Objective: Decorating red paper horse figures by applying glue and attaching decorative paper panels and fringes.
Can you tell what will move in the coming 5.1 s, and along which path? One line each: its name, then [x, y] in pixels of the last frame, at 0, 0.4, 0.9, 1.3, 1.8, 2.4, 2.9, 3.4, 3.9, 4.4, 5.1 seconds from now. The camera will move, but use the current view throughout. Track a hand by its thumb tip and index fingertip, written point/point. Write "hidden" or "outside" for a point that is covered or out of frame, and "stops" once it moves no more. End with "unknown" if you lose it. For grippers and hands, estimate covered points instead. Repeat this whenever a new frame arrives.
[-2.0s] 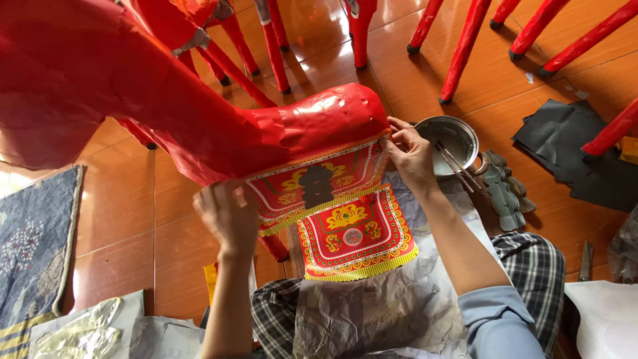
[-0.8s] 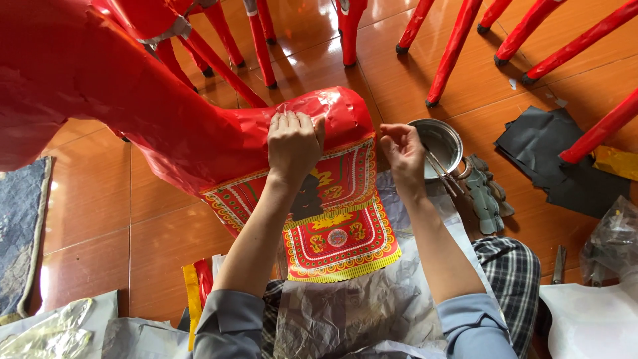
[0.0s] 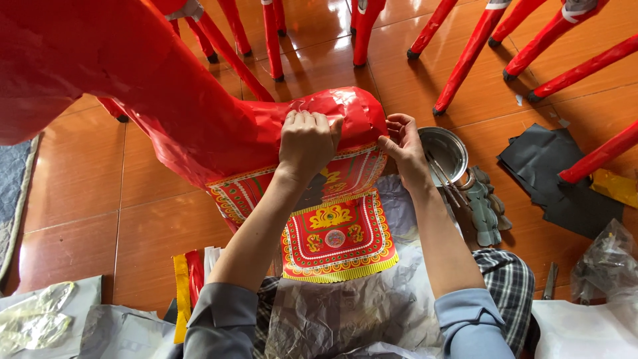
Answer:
red paper horse figure: [214, 125] [204, 113] [205, 112] [197, 116] [181, 117] [181, 117] [174, 115] [178, 112] [187, 112] [193, 110] [198, 113]
decorative saddle panel with black cutout: [309, 186] [300, 187] [295, 186] [292, 186] [300, 187] [313, 180] [283, 190] [286, 189] [282, 190] [288, 188] [291, 189]
left hand: [342, 122]/[317, 114] [329, 112]/[318, 88] [230, 180]/[142, 139] [236, 171]/[147, 129] [205, 179]/[180, 169] [215, 183]/[203, 180] [213, 184]/[201, 186] [207, 179]/[189, 185] [208, 175]/[193, 176] [219, 168]/[144, 147] [217, 170]/[140, 122]
right hand: [378, 137]/[389, 117] [368, 161]/[367, 145] [340, 141]/[344, 94] [341, 142]/[345, 97] [378, 106]/[369, 90] [395, 162]/[402, 156] [249, 199]/[227, 175] [226, 195]/[204, 175] [253, 163]/[240, 141] [251, 163]/[241, 101] [239, 167]/[236, 101]

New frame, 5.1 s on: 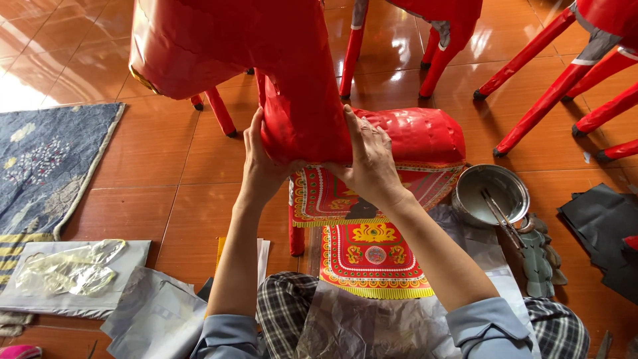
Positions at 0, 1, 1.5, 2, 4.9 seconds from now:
red paper horse figure: [307, 112] [303, 102] [303, 106] [306, 112] [279, 112]
left hand: [309, 164]/[259, 110] [307, 164]/[256, 112] [305, 162]/[256, 113] [280, 163]/[235, 126] [231, 57]/[224, 60]
right hand: [325, 166]/[346, 106] [368, 188]/[356, 174] [469, 165]/[480, 144] [482, 180]/[480, 167] [467, 253]/[449, 246]

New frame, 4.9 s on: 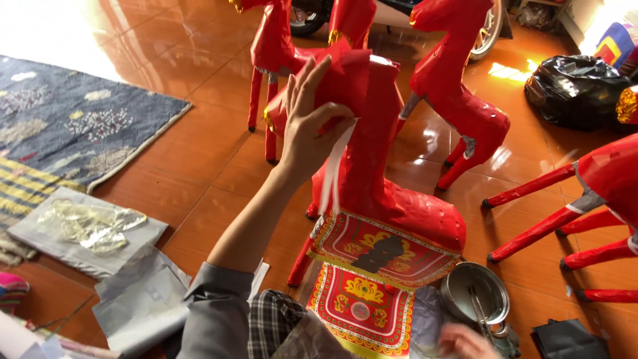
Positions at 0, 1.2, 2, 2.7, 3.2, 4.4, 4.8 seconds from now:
red paper horse figure: [361, 160] [375, 157] [312, 160] stops
white paper fringe strip: [334, 170] [341, 148] [358, 149] hidden hidden hidden hidden
left hand: [354, 116]/[349, 116] [359, 113]/[345, 71] [263, 97]/[266, 92] outside outside outside outside
right hand: [460, 333]/[445, 321] [361, 110]/[400, 46] [399, 170]/[427, 141] outside outside outside outside

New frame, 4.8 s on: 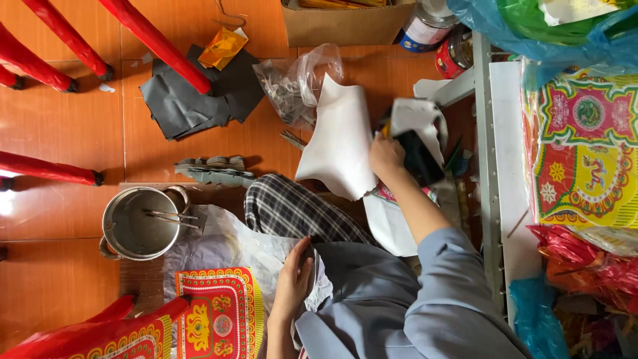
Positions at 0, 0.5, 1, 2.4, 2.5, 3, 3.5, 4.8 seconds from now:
round container stuffed with white paper: [415, 135] [432, 138] [408, 134] stops
black smartphone: [419, 158] [444, 161] hidden hidden hidden hidden hidden [436, 168]
clear round lid with white label: [439, 6] [439, 6] [439, 6] [439, 6] outside [433, 21] outside outside
white round tin of paper cutouts: [427, 28] [427, 28] [427, 28] [427, 28] [427, 28] [427, 28] [427, 28] [223, 126]
left hand: [310, 259]/[308, 239] [310, 260]/[308, 240] [314, 244]/[313, 227] [309, 244]/[309, 228] [310, 244]/[310, 230] [311, 241]/[311, 228] [312, 241]/[311, 226] [306, 243]/[302, 227]
right hand: [379, 140]/[380, 140] [392, 151]/[404, 145] [422, 49]/[425, 28] [443, 11]/[438, 25] [449, 2]/[442, 13] [440, 52]/[434, 54] [419, 22]/[415, 11] [244, 151]/[242, 145]

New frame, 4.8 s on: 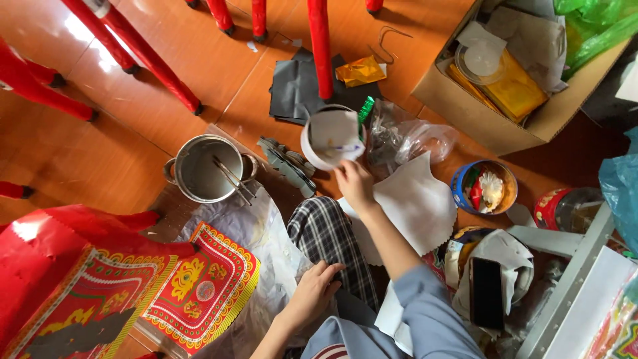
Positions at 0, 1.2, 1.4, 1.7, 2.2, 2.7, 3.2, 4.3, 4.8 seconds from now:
white round tin of paper cutouts: [333, 137] [284, 116] stops
blue round tin of colorful cutouts: [484, 187] [484, 187] [494, 187] [496, 171] [342, 141] stops
right hand: [336, 168]/[339, 163] [443, 191]/[454, 179] [470, 201]/[472, 197] [470, 191]/[465, 192] [340, 170]/[338, 171] [379, 176]/[375, 165] [424, 185]/[425, 198] [429, 123]/[441, 107] [558, 207]/[573, 202]

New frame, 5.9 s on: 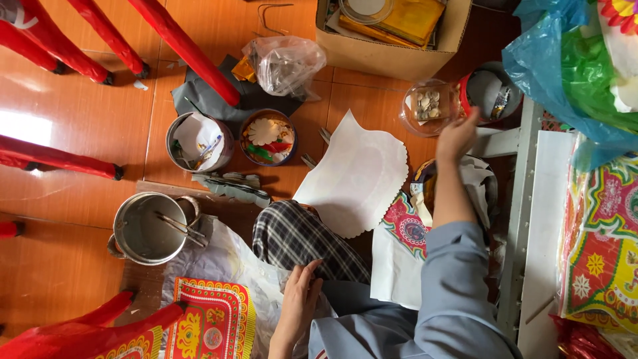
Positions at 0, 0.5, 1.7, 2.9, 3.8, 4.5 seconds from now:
red round tin: [488, 95] [493, 80] [314, 114] stops
small white paper piece: [485, 90] [504, 84] [313, 111] [329, 89] [344, 84] [348, 68]
right hand: [462, 118]/[471, 107] [485, 104]/[488, 102] [333, 111]/[333, 102] [320, 107]/[314, 104] [329, 118]/[329, 92] [353, 97]/[339, 83]

